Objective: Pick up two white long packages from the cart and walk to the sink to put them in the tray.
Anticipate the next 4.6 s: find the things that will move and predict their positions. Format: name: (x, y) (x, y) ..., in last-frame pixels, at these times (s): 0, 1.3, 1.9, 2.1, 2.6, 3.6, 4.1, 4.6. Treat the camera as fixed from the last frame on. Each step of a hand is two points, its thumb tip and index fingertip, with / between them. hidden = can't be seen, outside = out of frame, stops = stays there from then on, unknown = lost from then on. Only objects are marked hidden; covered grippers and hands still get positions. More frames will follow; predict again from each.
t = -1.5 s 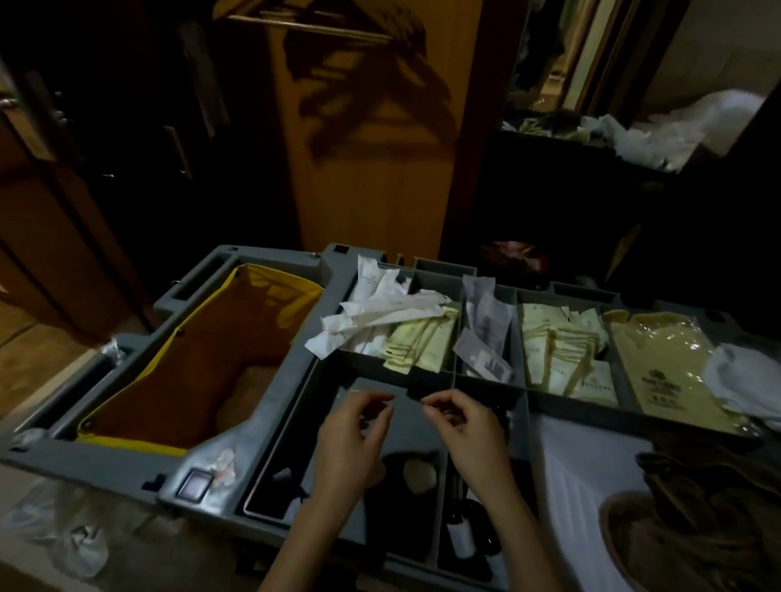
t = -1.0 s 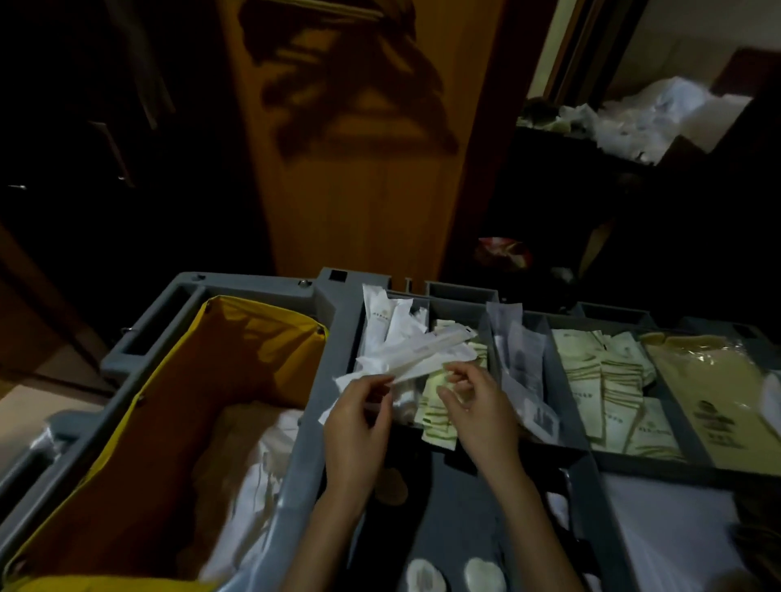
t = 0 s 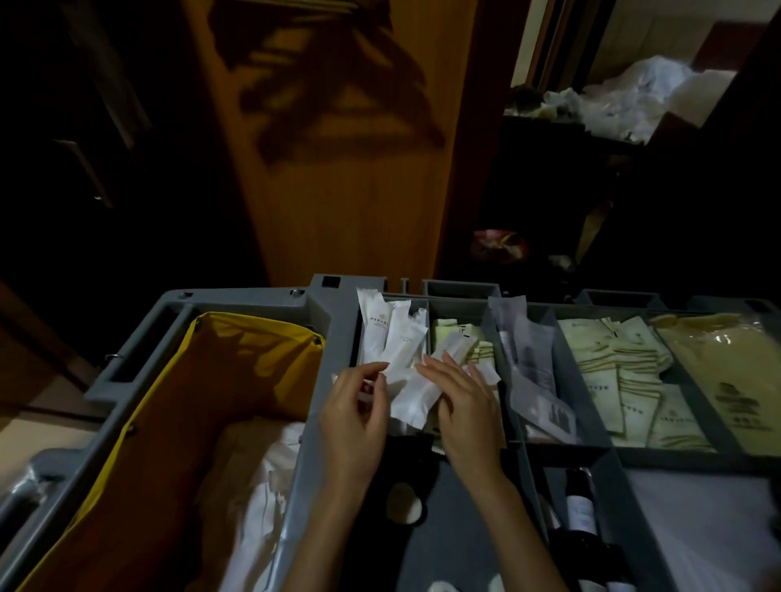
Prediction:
long white package: (430, 380) (438, 370) (367, 390) (372, 428) (380, 436) (331, 369) (348, 373) (392, 386)
long white package: (421, 380) (421, 380) (421, 380) (421, 380) (421, 380) (431, 389) (434, 390) (422, 403)
left hand: (381, 378)/(389, 366) (386, 379)/(376, 359) (310, 365)/(312, 362) (320, 362)/(325, 361) (363, 370)/(354, 361) (333, 370)/(322, 360) (348, 369)/(345, 363) (402, 391)/(402, 376)
right hand: (446, 397)/(419, 362) (470, 359)/(469, 344) (453, 360)/(460, 334) (417, 380)/(409, 362) (382, 421)/(382, 412) (414, 410)/(401, 374) (453, 391)/(421, 374) (423, 390)/(411, 379)

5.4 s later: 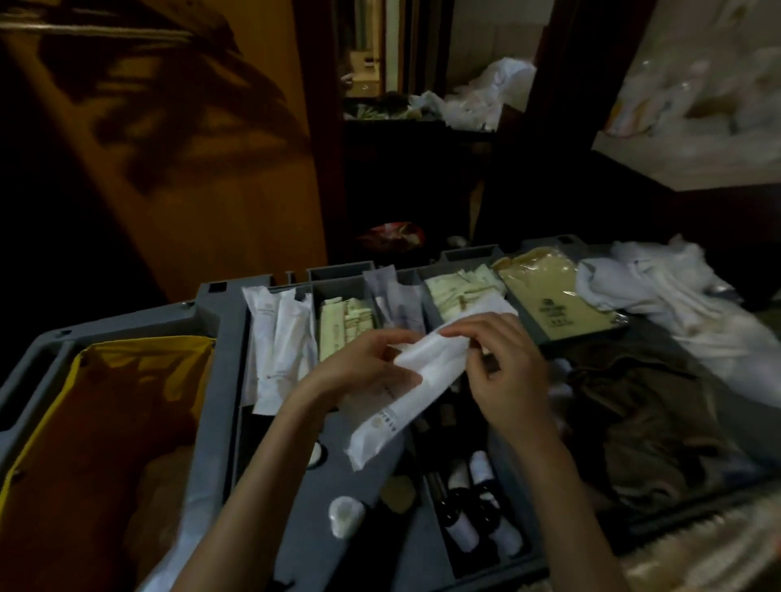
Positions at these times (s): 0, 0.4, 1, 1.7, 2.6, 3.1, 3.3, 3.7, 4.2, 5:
long white package: (388, 393) (497, 442) (750, 455) outside hidden hidden hidden hidden hidden hidden
long white package: (427, 372) (638, 416) outside outside hidden hidden hidden hidden hidden hidden
left hand: (420, 377)/(434, 344) (539, 424)/(561, 390) (747, 422)/(752, 353) outside unknown
right hand: (478, 344)/(447, 327) (555, 422)/(548, 383) (754, 480)/outside outside unknown

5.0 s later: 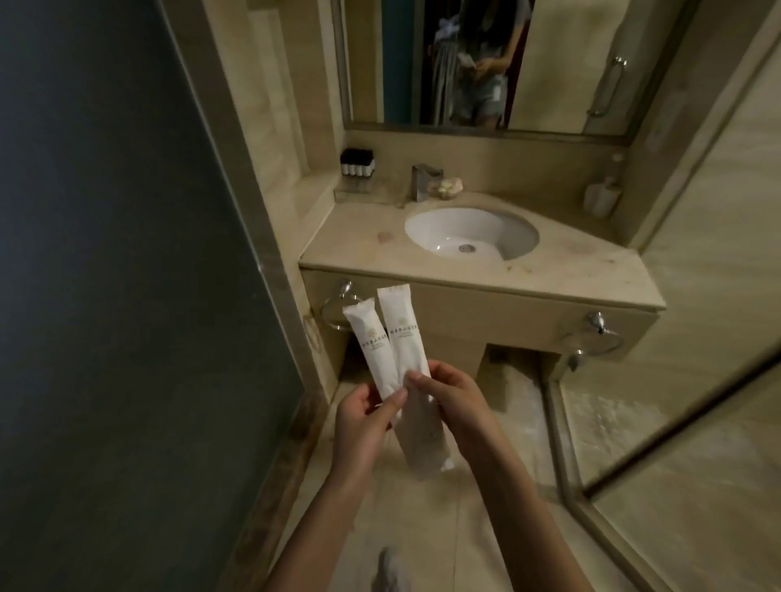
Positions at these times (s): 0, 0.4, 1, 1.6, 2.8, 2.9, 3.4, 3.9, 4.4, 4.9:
long white package: (387, 381) (377, 303) (361, 216) (356, 210) (347, 212) (346, 213) (339, 212) stops
long white package: (412, 376) (397, 300) (376, 214) (367, 206) (355, 207) (354, 208) (349, 208) stops
clear acrylic drawer tray: (367, 193) (367, 193) (367, 193) (367, 193) (370, 195) (369, 197) (366, 202) (364, 209) stops
left hand: (408, 392)/(394, 379) (394, 306)/(381, 301) (374, 219)/(366, 218) (367, 208)/(363, 209) (355, 208)/(349, 212) (354, 208)/(348, 213) (349, 209)/(345, 211) stops
right hand: (406, 376)/(404, 373) (394, 298)/(391, 298) (371, 209)/(370, 214) (380, 207)/(376, 207) (372, 205)/(370, 202) (371, 205)/(369, 203) (369, 212)/(366, 212) (369, 222)/(364, 222) stops

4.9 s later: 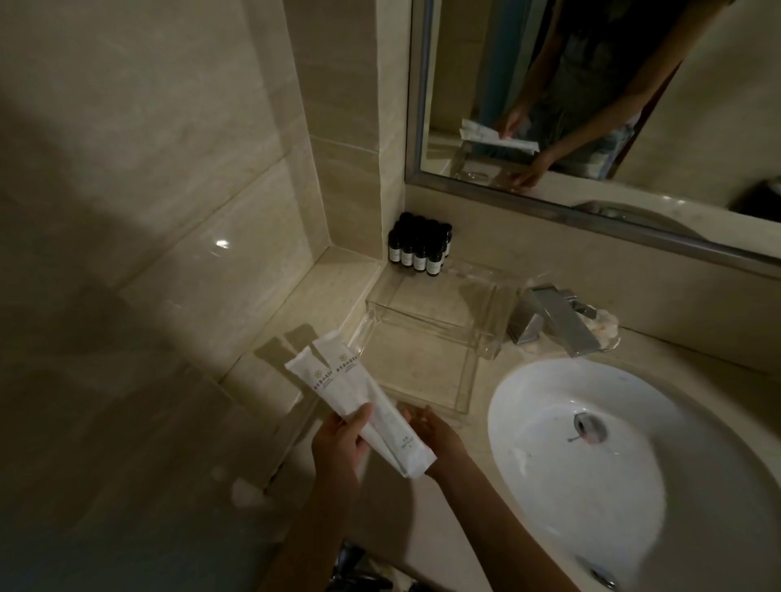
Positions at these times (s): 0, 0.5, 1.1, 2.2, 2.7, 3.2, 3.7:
long white package: (350, 413) (343, 412) (349, 405) (395, 350) (395, 353) (409, 344) (424, 329)
long white package: (373, 403) (366, 401) (372, 395) (422, 338) (424, 330) (432, 326) (432, 326)
left hand: (371, 411)/(360, 400) (363, 409)/(353, 399) (372, 404)/(363, 393) (420, 351)/(414, 350) (406, 353)/(399, 358) (413, 343)/(414, 345) (423, 328)/(419, 330)
right hand: (426, 406)/(406, 413) (414, 395)/(409, 401) (420, 383)/(396, 402) (454, 354)/(445, 347) (442, 371)/(432, 341) (454, 364)/(446, 346) (449, 390)/(442, 356)

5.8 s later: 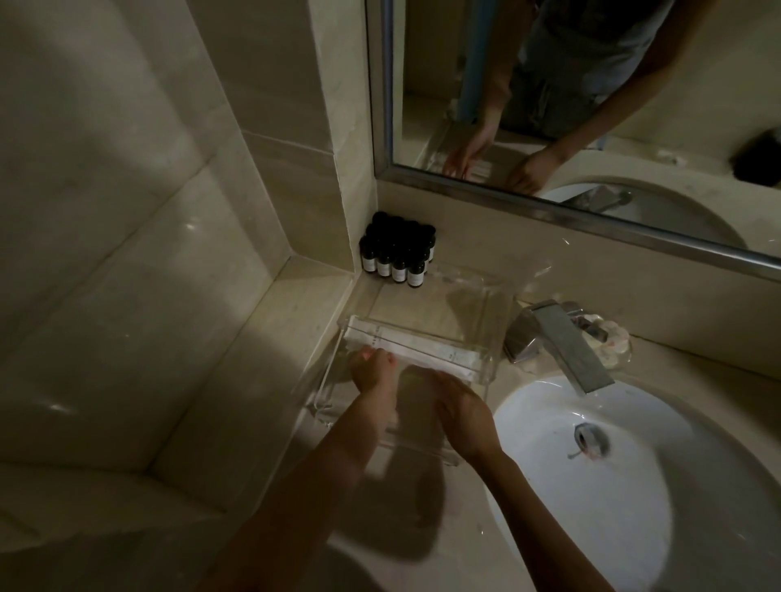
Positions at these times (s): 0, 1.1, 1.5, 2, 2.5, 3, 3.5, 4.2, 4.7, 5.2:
left hand: (389, 357)/(382, 348) (320, 519)/(321, 516) outside outside unknown
right hand: (439, 401)/(434, 373) (390, 470)/(382, 469) outside outside unknown

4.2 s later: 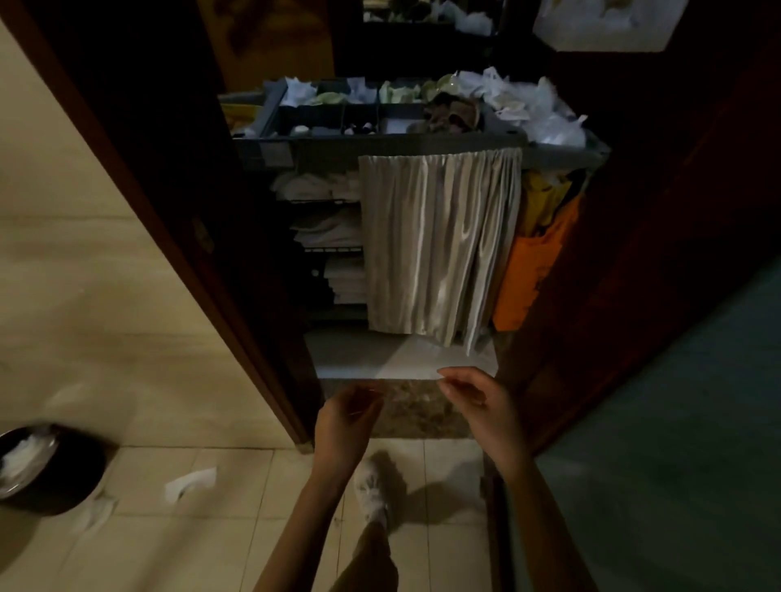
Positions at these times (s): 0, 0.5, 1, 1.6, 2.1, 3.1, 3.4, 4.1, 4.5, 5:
long white package: hidden (301, 92) (301, 92) (301, 92) (301, 92) (299, 89) (305, 84) (307, 95) (304, 107) (289, 114)
left hand: (379, 401)/(383, 390) (363, 231)/(363, 218) (343, 197)/(343, 187) (332, 119)/(332, 110) (305, 116)/(305, 111) (285, 109)/(288, 100) (286, 102)/(284, 89) (297, 88)/(279, 81) (304, 103)/(302, 100) (290, 106)/(289, 103)
right hand: (441, 389)/(438, 375) (387, 223)/(386, 210) (355, 192)/(353, 182) (339, 116)/(338, 112) (322, 106)/(320, 106) (292, 98)/(291, 104) (307, 81)/(308, 81) (327, 60)/(324, 60) (307, 63)/(303, 67) (295, 92)/(298, 94)

